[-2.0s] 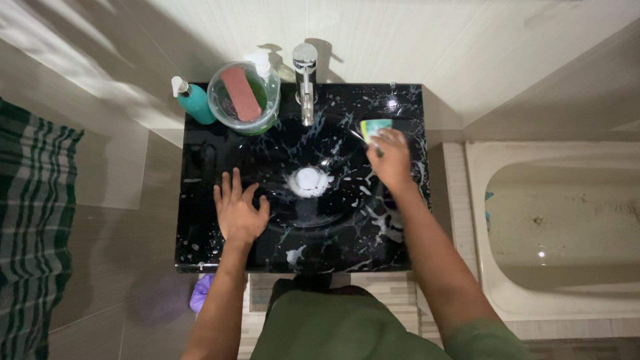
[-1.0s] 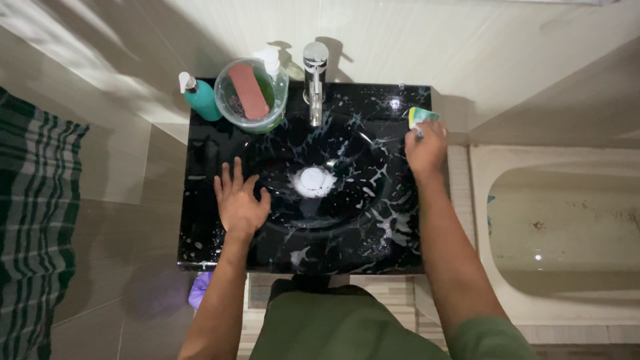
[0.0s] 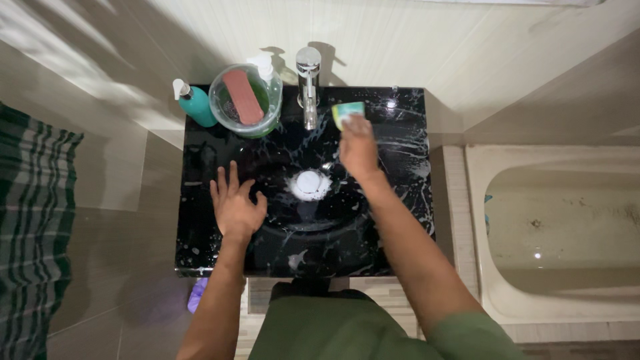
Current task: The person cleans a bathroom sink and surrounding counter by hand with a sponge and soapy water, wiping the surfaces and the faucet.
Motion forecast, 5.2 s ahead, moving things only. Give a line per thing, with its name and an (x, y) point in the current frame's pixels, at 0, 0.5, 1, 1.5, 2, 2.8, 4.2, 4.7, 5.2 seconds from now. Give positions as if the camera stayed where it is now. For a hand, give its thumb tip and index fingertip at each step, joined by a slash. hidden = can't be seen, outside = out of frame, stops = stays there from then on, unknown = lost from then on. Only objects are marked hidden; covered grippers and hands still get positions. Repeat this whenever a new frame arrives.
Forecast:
green and yellow sponge: (348, 114) (412, 114) (347, 96) (391, 96) (392, 92) (399, 94) (332, 101) (399, 102) (384, 114)
right hand: (345, 138)/(343, 123) (397, 123)/(406, 115) (333, 120)/(338, 101) (364, 111)/(387, 92) (372, 105)/(384, 89) (376, 106)/(392, 89) (317, 127)/(324, 100) (366, 115)/(394, 98) (362, 135)/(381, 114)

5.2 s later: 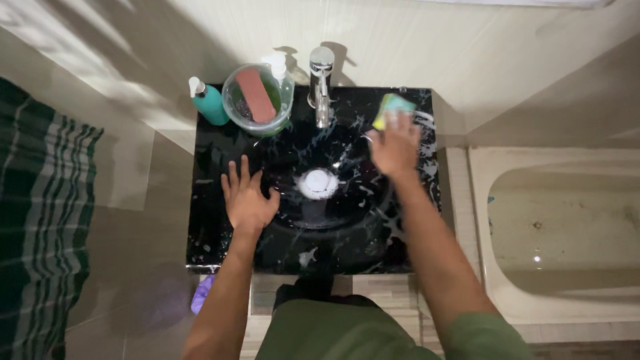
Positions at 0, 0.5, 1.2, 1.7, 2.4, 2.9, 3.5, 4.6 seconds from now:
green and yellow sponge: (394, 112) (359, 109) (415, 124) (406, 121) (370, 124) (418, 130) (376, 127) (344, 105)
right hand: (372, 132)/(391, 112) (336, 131)/(352, 109) (383, 139)/(408, 124) (380, 142)/(401, 121) (352, 150)/(367, 126) (382, 147)/(415, 129) (398, 160)/(417, 143) (341, 120)/(343, 100)

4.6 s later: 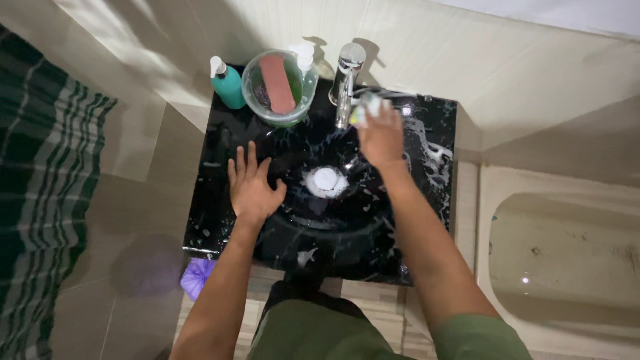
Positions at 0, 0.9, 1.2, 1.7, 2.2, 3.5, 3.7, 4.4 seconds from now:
green and yellow sponge: (366, 109) (386, 185) (286, 205) (371, 200) (315, 208) (353, 202) (287, 199) (294, 206)
left hand: (279, 181)/(268, 158) (274, 200)/(267, 177) (263, 207)/(262, 188) (260, 211)/(262, 191) (255, 212)/(258, 191) (250, 210)/(250, 186) (251, 208)/(251, 186) (283, 213)/(288, 196)
right hand: (361, 124)/(366, 104) (376, 199)/(382, 182) (280, 223)/(279, 211) (360, 215)/(364, 201) (313, 221)/(317, 217) (339, 212)/(349, 204) (284, 211)/(286, 200) (288, 214)/(292, 203)

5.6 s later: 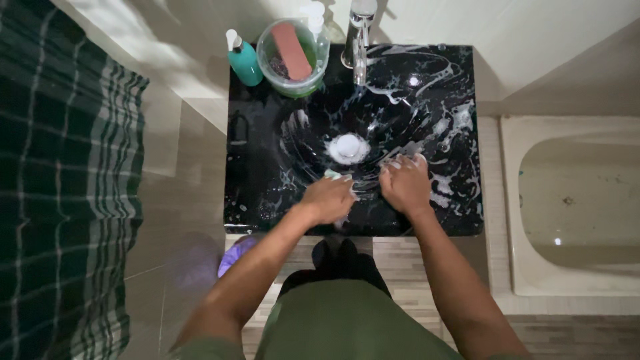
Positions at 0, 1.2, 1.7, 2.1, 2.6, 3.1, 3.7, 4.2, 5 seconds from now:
green and yellow sponge: (336, 179) (330, 166) (306, 151) (345, 185) (403, 129) (360, 168) (367, 135) (379, 101) (315, 118)
left hand: (350, 193)/(346, 186) (344, 188)/(342, 186) (323, 180)/(320, 165) (339, 179)/(341, 178) (305, 168)/(300, 158) (308, 165)/(300, 152) (307, 161)/(300, 153) (308, 159)/(301, 154) (306, 159)/(299, 149)
right hand: (384, 170)/(385, 166) (389, 171)/(387, 166) (383, 174)/(385, 164) (344, 177)/(342, 175) (390, 148)/(390, 128) (353, 181)/(352, 168) (364, 155)/(357, 136) (376, 113)/(371, 103) (323, 123)/(320, 118)

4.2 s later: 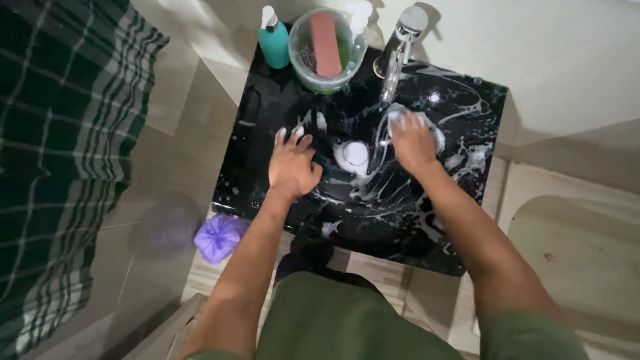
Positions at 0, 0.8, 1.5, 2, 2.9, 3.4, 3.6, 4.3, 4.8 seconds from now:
green and yellow sponge: (401, 121) (333, 121) (323, 121) (389, 120) (394, 121) (410, 129) (385, 151) (410, 173) (396, 189)
left hand: (316, 164)/(310, 156) (313, 163)/(310, 150) (307, 156)/(304, 138) (305, 160)/(304, 137) (298, 157)/(301, 135) (297, 158)/(301, 133) (296, 158)/(300, 133) (298, 157)/(303, 133) (306, 167)/(307, 148)
right hand: (395, 133)/(393, 120) (340, 128)/(338, 122) (332, 134)/(325, 123) (379, 135)/(390, 110) (383, 132)/(404, 111) (404, 140)/(409, 125) (382, 159)/(387, 143) (414, 184)/(413, 178) (396, 202)/(393, 188)

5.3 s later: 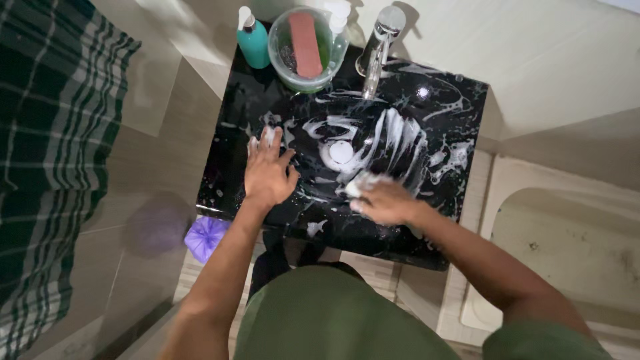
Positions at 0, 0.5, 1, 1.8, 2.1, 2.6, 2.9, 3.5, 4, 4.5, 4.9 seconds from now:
green and yellow sponge: (358, 187) (378, 145) (377, 150) (389, 145) (353, 182) (392, 147) (325, 188) (360, 170) (383, 93) (355, 172) (357, 129)
right hand: (356, 201)/(358, 187) (379, 131)/(377, 111) (394, 164)/(375, 155) (394, 163)/(382, 156) (361, 189)/(354, 180) (389, 161)/(386, 145) (328, 193)/(315, 183) (362, 182)/(361, 173) (384, 113)/(378, 103) (364, 179)/(357, 170) (365, 141)/(359, 128)

